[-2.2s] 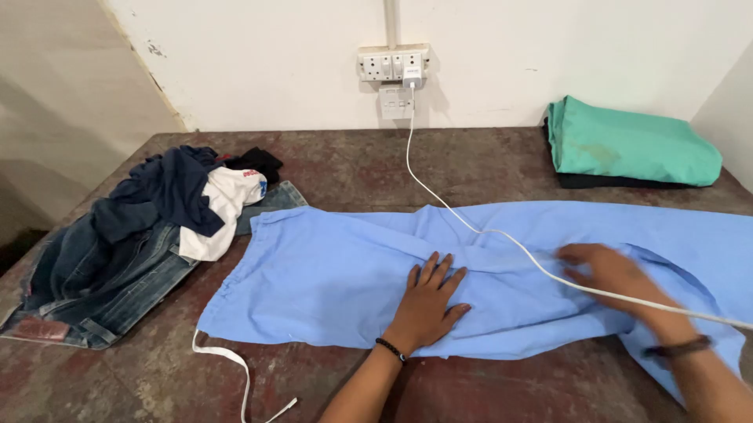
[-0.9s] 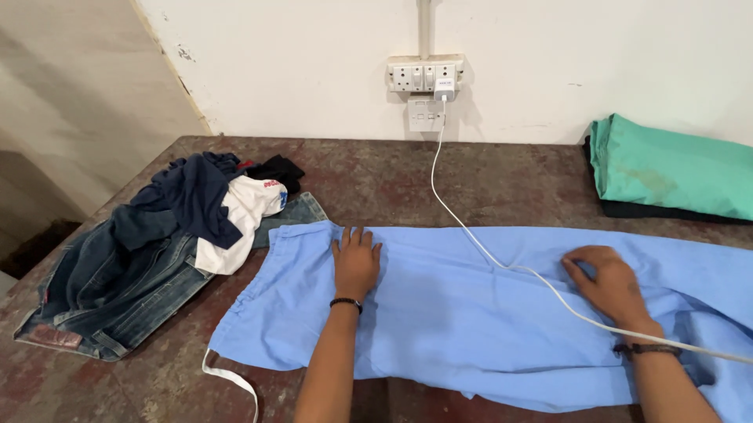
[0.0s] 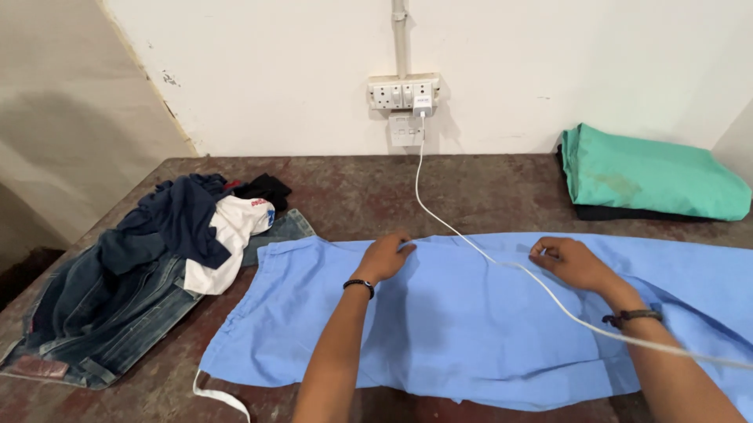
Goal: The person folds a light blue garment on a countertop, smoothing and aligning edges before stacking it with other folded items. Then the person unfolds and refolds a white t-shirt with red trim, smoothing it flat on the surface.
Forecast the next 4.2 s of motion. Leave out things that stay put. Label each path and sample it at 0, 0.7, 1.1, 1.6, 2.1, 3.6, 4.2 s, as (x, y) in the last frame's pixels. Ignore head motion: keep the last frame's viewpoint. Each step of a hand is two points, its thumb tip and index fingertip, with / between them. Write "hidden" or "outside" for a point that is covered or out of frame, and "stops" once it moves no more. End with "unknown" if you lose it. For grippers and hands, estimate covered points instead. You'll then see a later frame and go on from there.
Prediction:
light blue drawstring pants: (500, 315) (505, 308) (500, 310) (512, 308) (510, 310) (514, 312) (526, 314)
left hand: (413, 247)/(407, 244) (417, 250)/(414, 233) (576, 342)/(591, 341) (647, 313)/(671, 285) (641, 280)/(653, 240) (673, 340)/(672, 323) (737, 380)/(741, 356)
right hand: (534, 258)/(536, 256) (526, 254)/(523, 235) (616, 313)/(612, 295) (700, 328)/(709, 312) outside outside outside

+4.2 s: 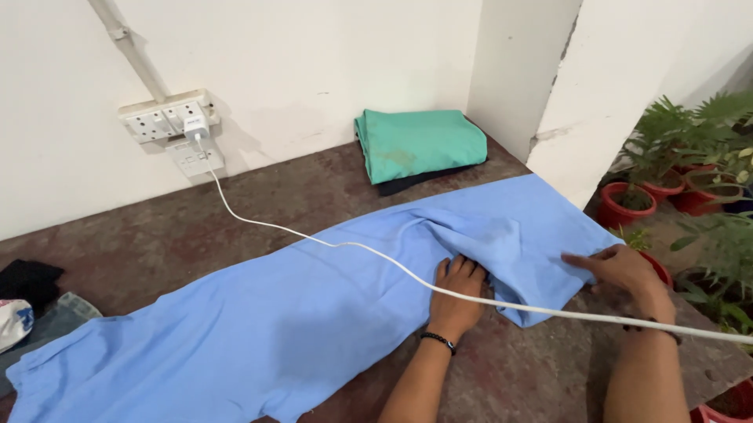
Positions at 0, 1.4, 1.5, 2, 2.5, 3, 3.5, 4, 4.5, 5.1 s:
light blue drawstring pants: (347, 300) (348, 302) (347, 302) (350, 298) (353, 286) stops
left hand: (486, 286)/(484, 266) (478, 280)/(483, 270) (479, 282)/(483, 275) (491, 284)/(491, 278) (423, 212)/(417, 196) (411, 205)/(411, 204) (425, 194)/(416, 180) (514, 267)/(512, 245) (506, 268)/(510, 262) (509, 274)/(516, 259)
right hand: (571, 261)/(594, 267) (577, 214)/(591, 198) (570, 216)/(596, 204) (582, 210)/(596, 199) (533, 187)/(533, 177) (490, 182)/(491, 175) (494, 174)/(493, 164) (594, 221)/(609, 219) (598, 216)/(605, 213) (551, 212)/(557, 205)

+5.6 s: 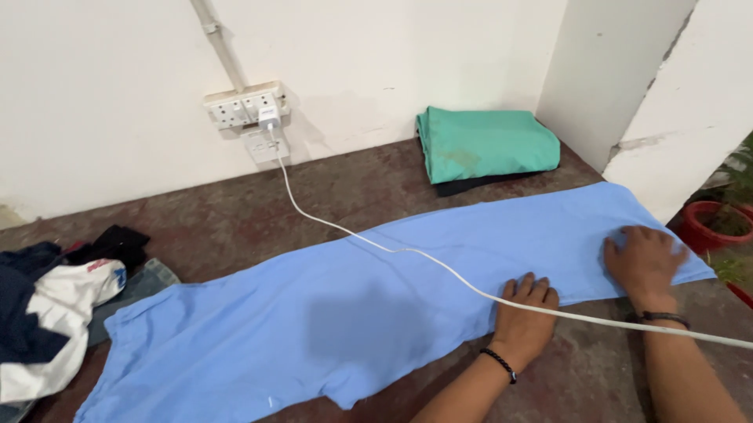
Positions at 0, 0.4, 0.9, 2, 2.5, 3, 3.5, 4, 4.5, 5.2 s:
light blue drawstring pants: (406, 288) (401, 292) (396, 295) (395, 301) (383, 305) (372, 311) (376, 308) (390, 309) (384, 319) (386, 311)
left hand: (547, 309)/(549, 294) (454, 330)/(456, 308) (396, 351)/(404, 327) (402, 382)/(405, 364) (325, 401)/(337, 368) (230, 392)/(223, 396) outside (37, 416)/outside (358, 416)/(359, 401) (387, 406)/(389, 376)
right hand: (601, 243)/(619, 234) (459, 308)/(449, 287) (447, 353)/(429, 329) (467, 351)/(442, 329) (362, 393)/(350, 378) (333, 405)/(342, 381) (334, 405)/(332, 388) outside (423, 373)/(412, 360) (424, 372)/(426, 355)

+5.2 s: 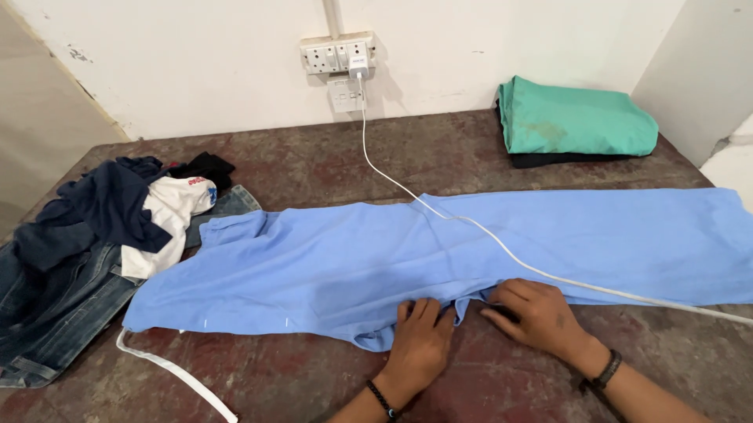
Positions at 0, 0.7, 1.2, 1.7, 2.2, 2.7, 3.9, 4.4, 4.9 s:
light blue drawstring pants: (459, 249) (463, 249) (463, 252) (464, 262) (472, 260) (466, 263) (471, 265) stops
left hand: (448, 332)/(454, 306) (506, 341)/(502, 301) (587, 325)/(580, 314) (654, 335)/(656, 309) (673, 329)/(678, 304) (663, 319)/(666, 297) (651, 354)/(655, 351) (662, 352)/(668, 346) (662, 352)/(674, 347)
right hand: (488, 309)/(492, 295) (543, 302)/(536, 289) (715, 269)/outside outside (634, 250)/(625, 239) outside (577, 317)/(577, 301) (594, 322)/(589, 315) (596, 319)/(593, 314)

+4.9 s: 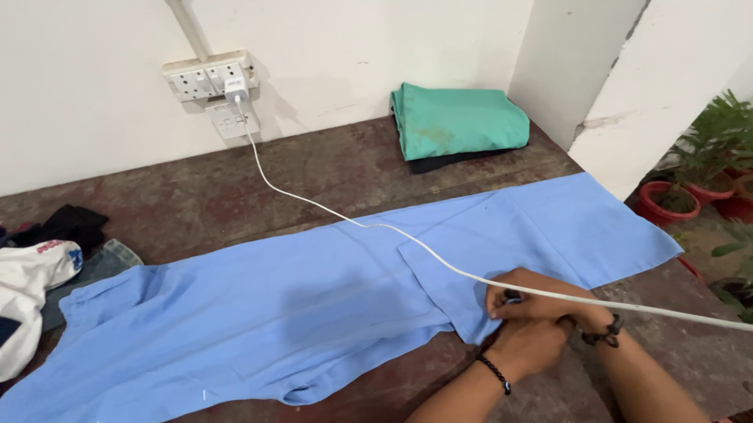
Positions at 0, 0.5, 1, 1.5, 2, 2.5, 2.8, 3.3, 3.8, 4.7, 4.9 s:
light blue drawstring pants: (384, 284) (377, 287) (376, 289) (375, 289) (370, 281) (370, 283) (370, 281) (374, 281) (368, 282) (382, 288) (381, 285)
left hand: (559, 334)/(568, 325) (564, 312)/(547, 274) (564, 321)/(550, 286) (589, 288)/(575, 276) (592, 284)/(585, 258) (589, 282)/(582, 256) (591, 280)/(581, 251) (579, 264)/(565, 233) (568, 270)/(566, 264) (557, 268)/(553, 260) (538, 290)/(525, 254)
right hand: (497, 318)/(495, 314) (647, 209)/(622, 218) (652, 222)/(683, 221) (598, 213)/(621, 196) (594, 207)/(606, 195) (581, 218)/(592, 198) (587, 202)/(597, 192) (603, 186)/(623, 176) (658, 207)/(664, 209) (578, 218)/(578, 200) (538, 235)/(541, 206)

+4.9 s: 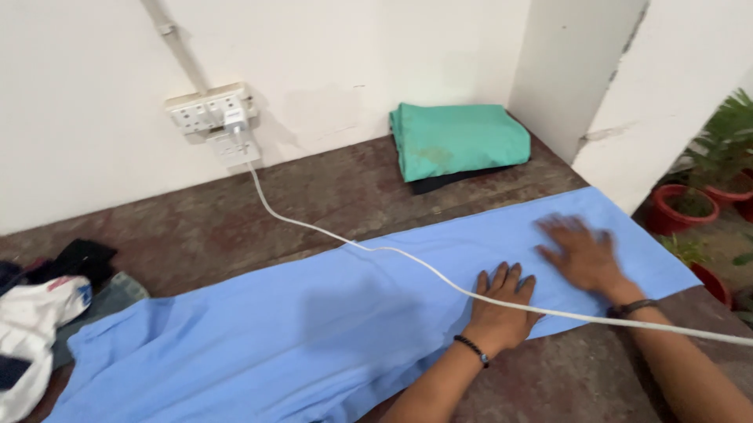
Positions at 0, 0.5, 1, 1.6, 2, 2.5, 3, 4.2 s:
light blue drawstring pants: (382, 308) (378, 310) (362, 320) (344, 331) (348, 332) (345, 333) (333, 342) (349, 331)
left hand: (540, 311)/(526, 273) (430, 361)/(419, 325) (301, 413)/(313, 379) outside/(300, 421) outside outside outside outside
right hand: (540, 253)/(541, 222) (444, 258)/(451, 228) (414, 289)/(415, 259) outside/(315, 421) outside/(333, 419) (359, 414)/(341, 404) outside outside

